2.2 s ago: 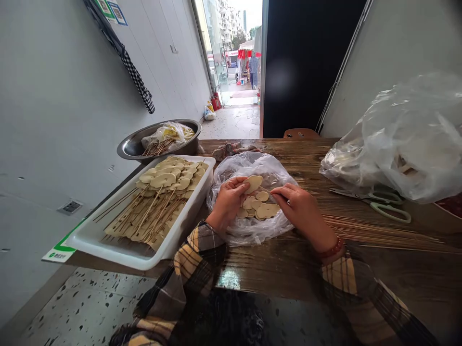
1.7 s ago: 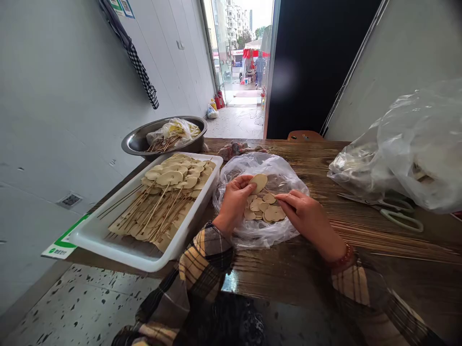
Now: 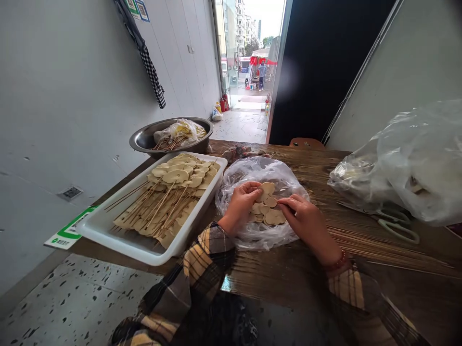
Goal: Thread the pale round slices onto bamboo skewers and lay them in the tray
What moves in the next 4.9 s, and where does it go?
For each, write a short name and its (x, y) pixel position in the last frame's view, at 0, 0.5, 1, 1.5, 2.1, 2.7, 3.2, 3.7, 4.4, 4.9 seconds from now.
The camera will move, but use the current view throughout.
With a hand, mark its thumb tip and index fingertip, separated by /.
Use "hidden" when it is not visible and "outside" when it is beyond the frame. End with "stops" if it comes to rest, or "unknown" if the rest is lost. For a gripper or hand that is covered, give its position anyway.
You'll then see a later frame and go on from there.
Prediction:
bamboo skewer: (276, 201) (274, 199) (274, 200) (276, 200) (280, 197) (278, 197) (286, 189) (284, 188) (287, 187) (276, 198)
pale round slice: (266, 189) (263, 190) (266, 191) (269, 190) (278, 193) (270, 187) (283, 188) (281, 187) (283, 187) (273, 195)
pale round slice: hidden hidden hidden hidden hidden hidden hidden hidden (272, 201) (253, 183)
left hand: (265, 191)/(262, 189) (262, 189)/(259, 188) (265, 191)/(261, 189) (266, 193)/(265, 189) (276, 193)/(273, 187) (273, 190)/(269, 198) (275, 211)/(273, 211) (275, 218)/(272, 214) (278, 204)/(269, 206) (254, 181)/(250, 178)
right hand: (280, 206)/(276, 205) (281, 205)/(274, 201) (280, 205)/(273, 202) (280, 204)/(275, 203) (281, 201)/(283, 201) (282, 202)/(278, 203) (292, 196)/(288, 196) (290, 196)/(285, 196) (293, 195)/(288, 195) (283, 204)/(279, 203)

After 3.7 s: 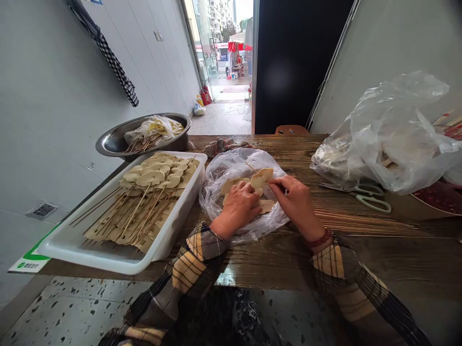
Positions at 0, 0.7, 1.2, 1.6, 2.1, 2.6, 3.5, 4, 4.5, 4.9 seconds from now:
bamboo skewer: (264, 178) (267, 177) (258, 189) stops
pale round slice: (261, 178) (263, 177) (255, 187) stops
pale round slice: hidden (254, 192) (233, 176) (230, 175) (231, 175) (236, 175) (234, 176) (234, 177) (236, 178) (237, 178)
left hand: (260, 208)/(257, 205) (261, 195)/(252, 197) (232, 175)/(230, 172) (231, 175)/(228, 170) (234, 180)/(231, 169) (232, 183)/(235, 170) (235, 182)/(234, 170) (232, 178)/(231, 170) (236, 179)/(235, 173) (237, 181)/(237, 175)
right hand: (271, 185)/(267, 186) (273, 184)/(269, 185) (265, 194)/(262, 194) stops

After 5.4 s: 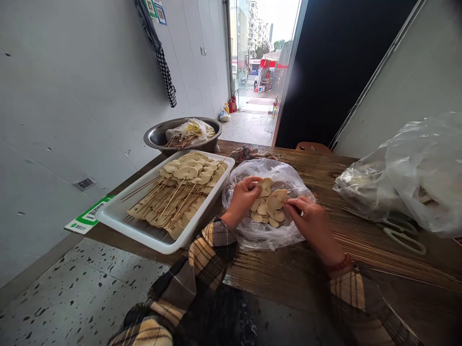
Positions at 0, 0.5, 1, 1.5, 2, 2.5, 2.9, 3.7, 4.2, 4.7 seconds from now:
bamboo skewer: (280, 201) (280, 200) (280, 198) (282, 199) (278, 196) (277, 193) (292, 184) stops
pale round slice: (277, 199) (278, 198) (277, 196) (277, 196) (271, 189) (278, 194) (294, 185) stops
pale round slice: (265, 185) (269, 187) (270, 185) (271, 184) (262, 179) (271, 185) (288, 175) stops
left hand: (264, 188)/(264, 182) (269, 189)/(267, 180) (274, 191)/(272, 190) (268, 184)/(273, 183) (266, 180)/(267, 178) (277, 189)/(278, 187) (260, 179)/(261, 179) (265, 207)/(268, 207) (266, 189)/(270, 192) (249, 193)/(250, 187)
right hand: (286, 205)/(283, 205) (285, 204)/(282, 204) (286, 203)/(282, 203) (285, 203)/(281, 203) (287, 203)/(282, 203) (287, 203)/(281, 202) (302, 195)/(296, 194) stops

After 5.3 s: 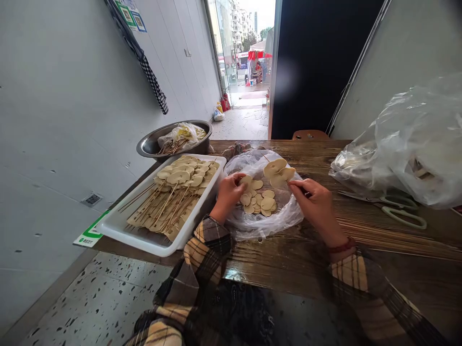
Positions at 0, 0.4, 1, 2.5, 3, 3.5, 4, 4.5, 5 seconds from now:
bamboo skewer: (281, 176) (281, 176) (280, 176) (274, 191) stops
pale round slice: (282, 177) (283, 177) (281, 177) (274, 190) stops
pale round slice: (274, 169) (274, 169) (273, 170) (264, 185) stops
left hand: (246, 185)/(247, 178) (250, 181)/(249, 180) (253, 189)/(256, 183) (245, 176)/(244, 170) (243, 175)/(243, 172) (247, 176)/(247, 175) stops
right hand: (291, 186)/(286, 186) (291, 186)/(286, 186) (290, 187)/(285, 186) (285, 197)/(280, 198) stops

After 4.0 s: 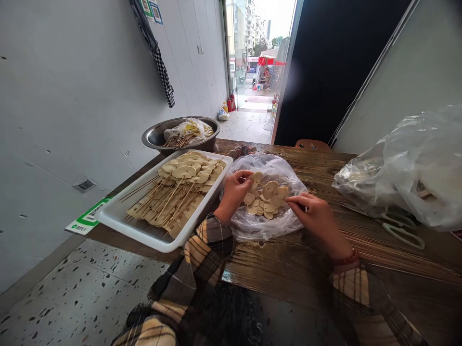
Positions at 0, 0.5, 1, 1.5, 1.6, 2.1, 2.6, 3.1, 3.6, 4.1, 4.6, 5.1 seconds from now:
left hand: (255, 179)/(255, 177) (250, 178)/(249, 175) (253, 180)/(252, 176) (255, 180)/(257, 178) (256, 180)/(258, 178) (259, 178)/(261, 178) (262, 182)/(262, 177) (260, 179)/(263, 177) (262, 180)/(265, 178) (260, 178)/(265, 178) (254, 174)/(263, 174) (265, 180)/(270, 176)

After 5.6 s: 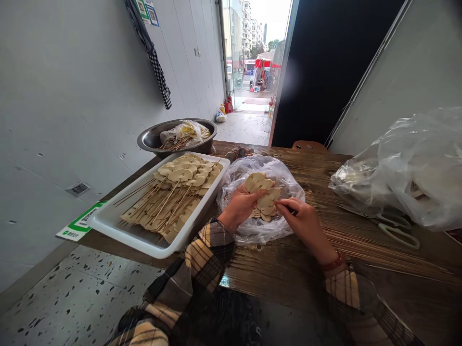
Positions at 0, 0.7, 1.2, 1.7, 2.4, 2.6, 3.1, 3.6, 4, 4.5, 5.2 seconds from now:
bamboo skewer: (271, 197) (268, 196) (269, 198) (271, 198) (270, 200) (270, 199) (268, 197) (269, 197) (277, 191) (291, 183) (288, 188)
pale round slice: (270, 197) (263, 192) (266, 195) (270, 196) (269, 199) (269, 198) (268, 197) (270, 198) (279, 190) (292, 182) (288, 187)
pale round slice: (263, 188) (256, 184) (260, 186) (262, 188) (261, 190) (262, 190) (261, 190) (262, 190) (271, 183) (287, 172) (279, 179)
pale round slice: (255, 182) (248, 178) (251, 180) (254, 181) (253, 183) (254, 182) (253, 183) (255, 184) (262, 176) (280, 163) (271, 171)
left hand: (268, 191)/(268, 177) (263, 185)/(260, 173) (267, 188)/(265, 175) (269, 188)/(268, 178) (254, 178)/(257, 178) (257, 179)/(259, 179) (260, 182)/(261, 179) (262, 183)/(262, 181) (255, 177)/(257, 176) (265, 203)/(272, 201) (255, 181)/(256, 181)
right hand: (278, 206)/(273, 205) (279, 207)/(273, 206) (279, 207)/(273, 207) (279, 205)/(274, 207) (278, 207)/(273, 209) (278, 207)/(273, 208) (278, 208)/(272, 207) (277, 207)/(272, 207) (286, 201)/(281, 201) (299, 193)/(292, 193) (295, 197)/(288, 198)

